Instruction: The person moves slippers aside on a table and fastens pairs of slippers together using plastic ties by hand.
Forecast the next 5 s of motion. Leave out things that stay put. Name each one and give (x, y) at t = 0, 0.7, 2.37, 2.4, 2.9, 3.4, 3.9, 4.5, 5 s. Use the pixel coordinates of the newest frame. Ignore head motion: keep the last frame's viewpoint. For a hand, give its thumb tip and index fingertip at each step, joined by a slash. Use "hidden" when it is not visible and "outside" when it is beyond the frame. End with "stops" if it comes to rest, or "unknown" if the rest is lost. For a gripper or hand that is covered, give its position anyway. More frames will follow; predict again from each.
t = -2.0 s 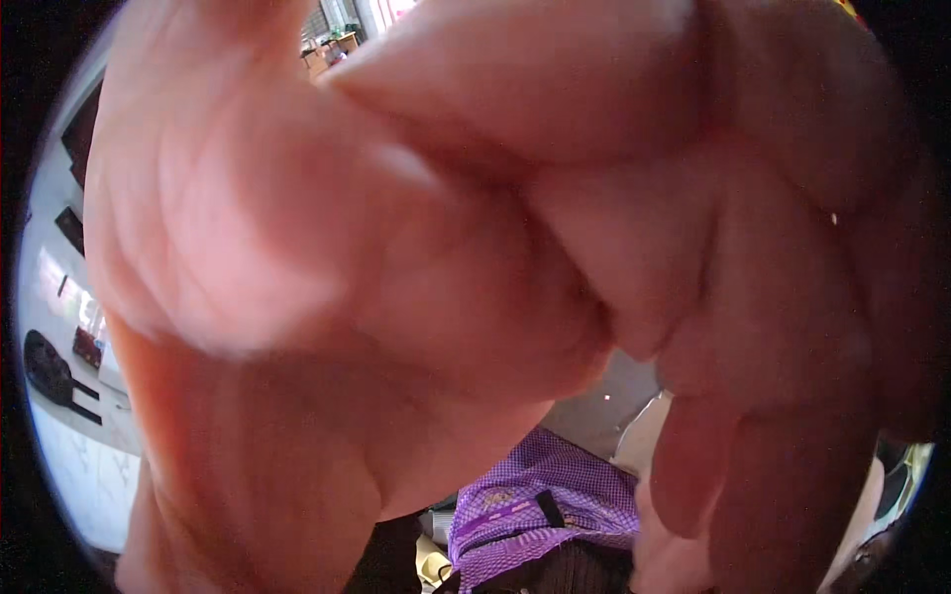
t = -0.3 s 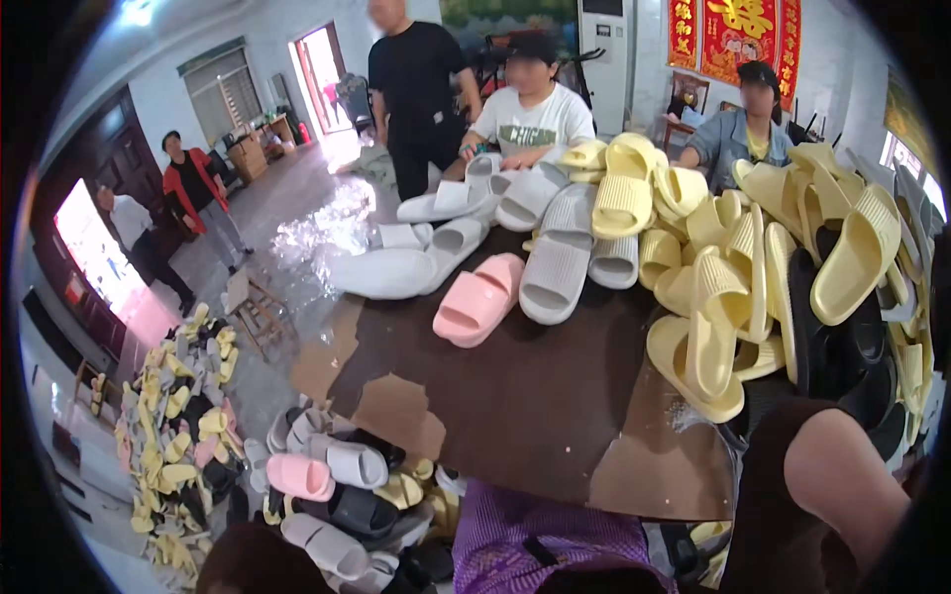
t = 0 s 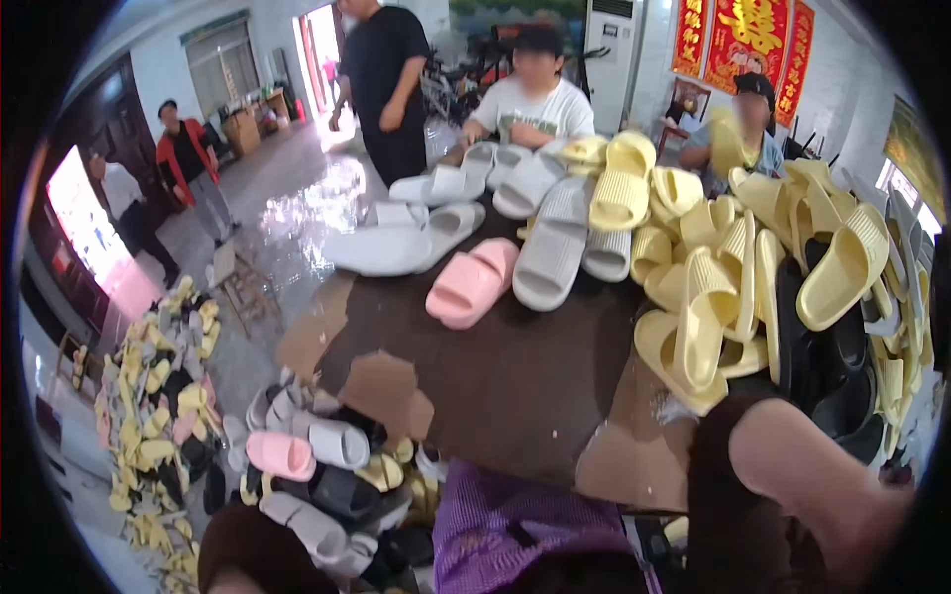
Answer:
pink slipper: (464, 293) (461, 298) (452, 438) (452, 438) (451, 455) (468, 454) (483, 454) (486, 445) (497, 435)
pink slipper: (490, 264) (484, 271) (444, 382) (445, 381) (447, 396) (473, 385) (482, 382) (490, 372) (504, 362)

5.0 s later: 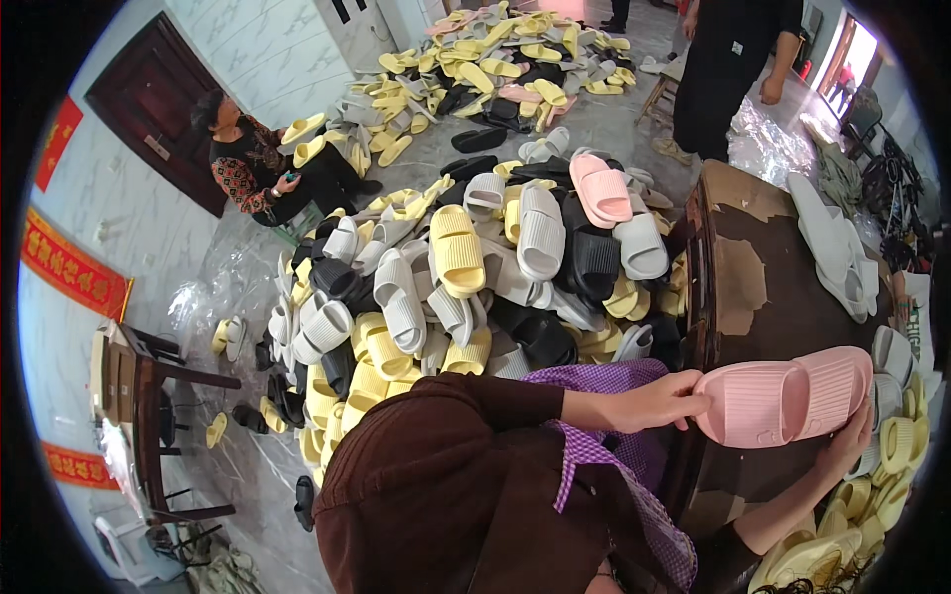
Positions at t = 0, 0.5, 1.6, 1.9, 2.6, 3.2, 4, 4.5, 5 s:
pink slipper: (755, 404) (749, 400) (756, 410) (757, 413) (757, 409) (769, 332) (747, 397) stops
pink slipper: (828, 389) (826, 385) (833, 395) (835, 396) (837, 394) (850, 448) (757, 451) stops
left hand: (708, 405)/(708, 400) (709, 403)/(714, 386) (712, 408)/(718, 401) (716, 411)/(720, 406) (716, 407)/(720, 404) (717, 280)/(725, 273) (804, 333)/(804, 328) (758, 423)/(766, 421) (709, 529)/(719, 530)

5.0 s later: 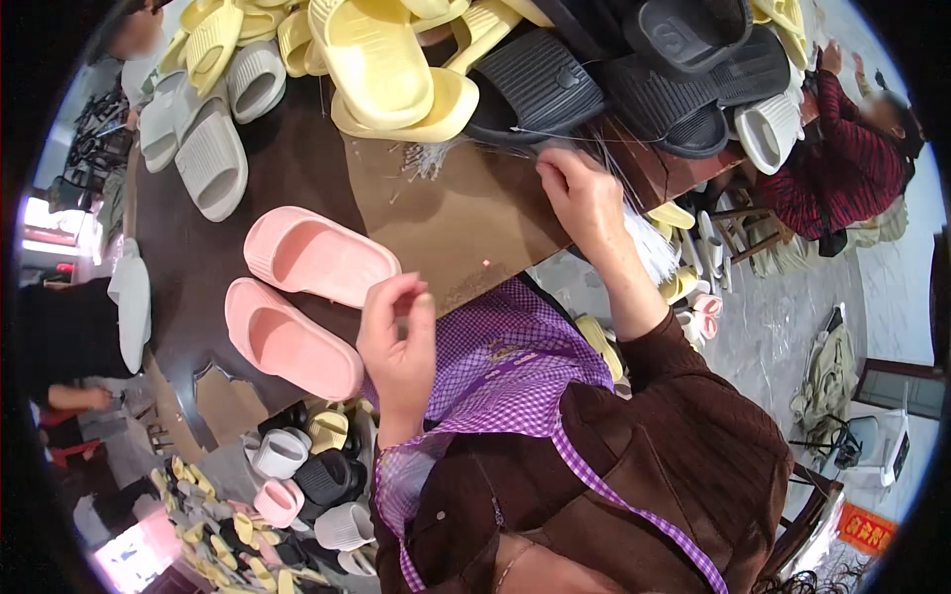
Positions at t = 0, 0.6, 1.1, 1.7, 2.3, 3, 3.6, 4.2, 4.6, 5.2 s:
thin clear plastic tie: hidden (512, 205) (436, 193) (297, 323) (321, 335) (349, 348) (368, 352) (388, 355) (389, 346) (399, 349)
left hand: (417, 300)/(410, 282) (497, 222)/(495, 211) (360, 236)/(357, 234) (289, 356)/(285, 356) (315, 410)/(311, 414) (355, 377)/(337, 378) (382, 386)/(373, 383) (380, 384)/(371, 381) unknown
right hand: (544, 170)/(547, 155) (533, 202)/(531, 190) (543, 160)/(545, 157) (550, 158)/(548, 153) (560, 156)/(552, 144) (363, 311)/(346, 308) (385, 312)/(378, 308) (411, 316)/(404, 316) (421, 311)/(414, 311) (425, 308)/(422, 307)

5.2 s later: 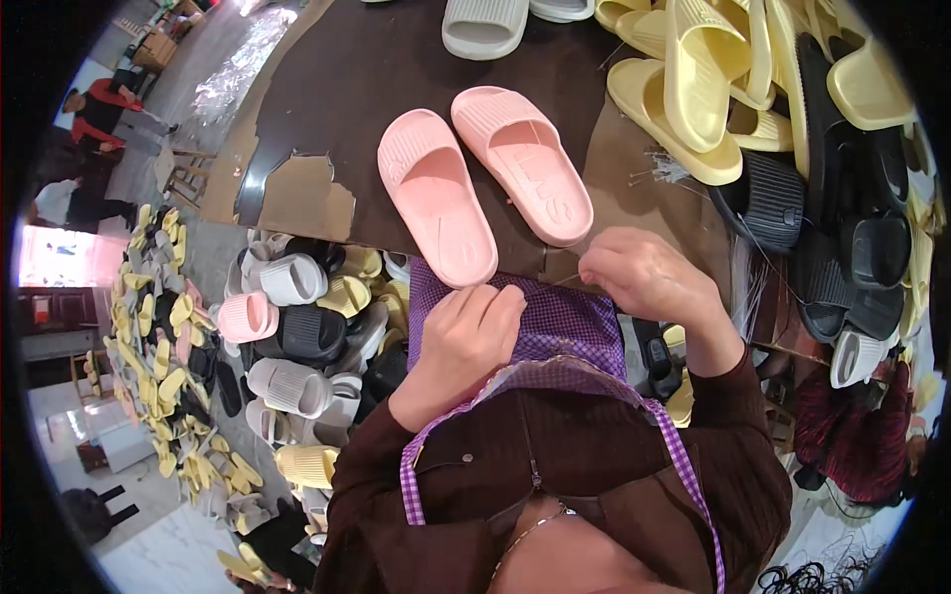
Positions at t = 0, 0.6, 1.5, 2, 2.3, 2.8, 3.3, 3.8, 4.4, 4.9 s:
pink slipper: (435, 199) (435, 199) (436, 194) (428, 203) (427, 203) (460, 207) stops
pink slipper: (523, 165) (523, 165) (523, 165) (505, 185) (509, 186) (534, 214) stops
thin clear plastic tie: (553, 285) (511, 203) (490, 123) (427, 104) (425, 117) (442, 89) (515, 78) (522, 66) (504, 92) (501, 90)
left hand: (515, 304)/(512, 298) (490, 231)/(483, 228) (479, 172)/(473, 168) (471, 182)/(464, 180) (471, 182)/(463, 180) (446, 179)/(443, 164) (504, 96)/(504, 92) (486, 93)/(496, 96) (478, 94)/(490, 99) (479, 95)/(489, 98)
right hand: (598, 274)/(598, 271) (557, 200)/(551, 196) (505, 86)/(520, 87) (452, 95)/(448, 93) (446, 110)/(438, 108) (462, 71)/(458, 67) (523, 80)/(520, 77) (540, 80)/(531, 70) (532, 98)/(526, 93) (529, 101)/(522, 96)

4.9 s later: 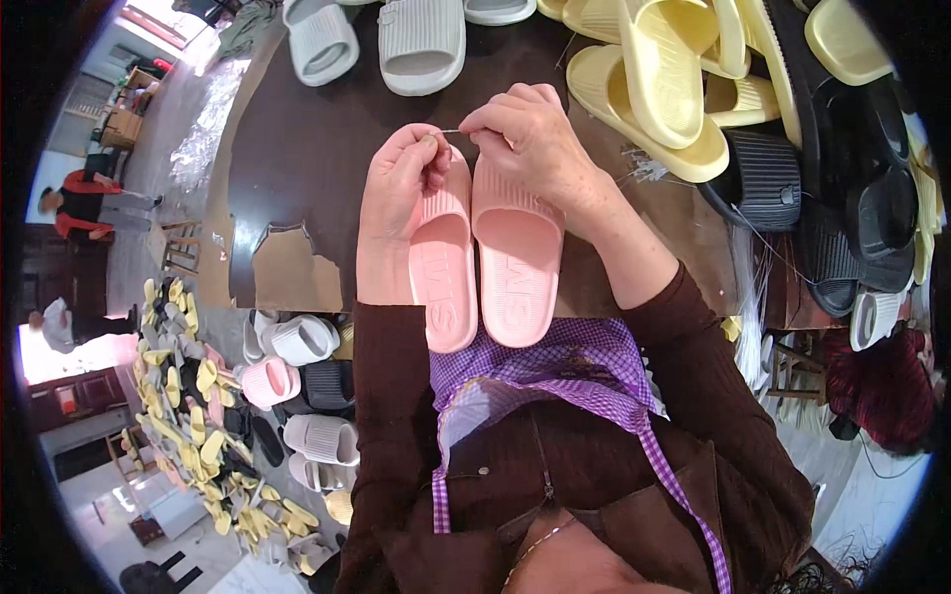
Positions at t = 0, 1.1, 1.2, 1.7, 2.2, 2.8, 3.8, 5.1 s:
pink slipper: (443, 252) (443, 252) (443, 252) (443, 252) (443, 252) (443, 252) (443, 252) (438, 219)
pink slipper: (519, 247) (519, 247) (519, 247) (519, 247) (519, 247) (519, 247) (519, 247) (527, 220)
thin clear plastic tie: (452, 131) (466, 151) (464, 147) (466, 145) (466, 130) (475, 135) (429, 113) hidden
left hand: (431, 140)/(442, 142) (456, 148)/(464, 150) (455, 146)/(461, 147) (457, 143)/(463, 148) (453, 134)/(456, 134) (468, 138)/(470, 136) (397, 113)/(392, 116) (492, 319)/(485, 302)
right hand: (484, 136)/(476, 132) (480, 147)/(473, 144) (477, 144)/(470, 142) (478, 137)/(473, 137) (477, 135)/(473, 130) (486, 128)/(483, 126) (482, 109)/(472, 95) (580, 280)/(575, 223)

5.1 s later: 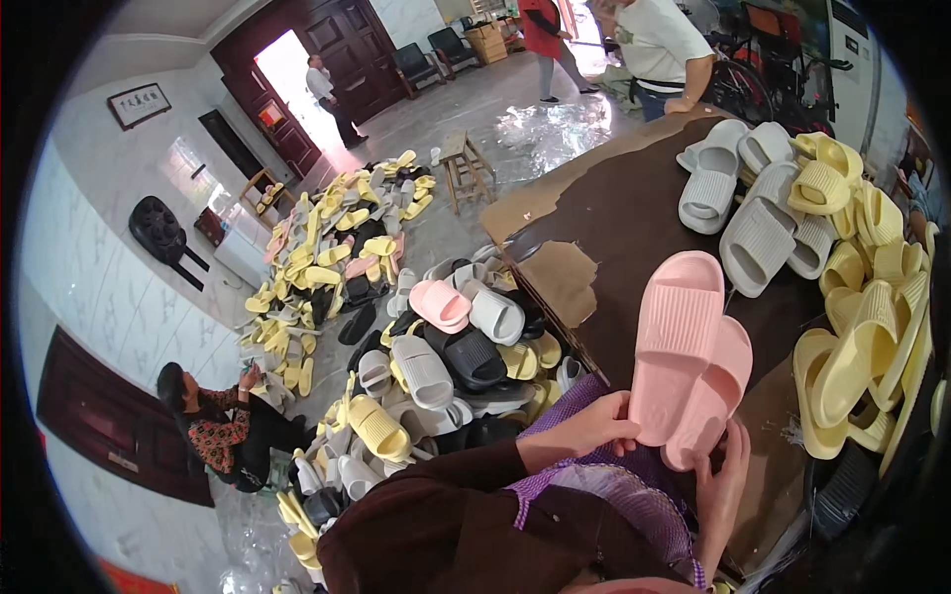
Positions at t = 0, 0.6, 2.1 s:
pink slipper: (675, 345) (657, 361) (575, 301)
pink slipper: (712, 395) (704, 387) (583, 346)
left hand: (641, 425)/(644, 415) (651, 445)/(654, 442) (569, 417)/(567, 399)
right hand: (700, 457)/(731, 422) (703, 458)/(730, 423) (610, 372)/(614, 356)

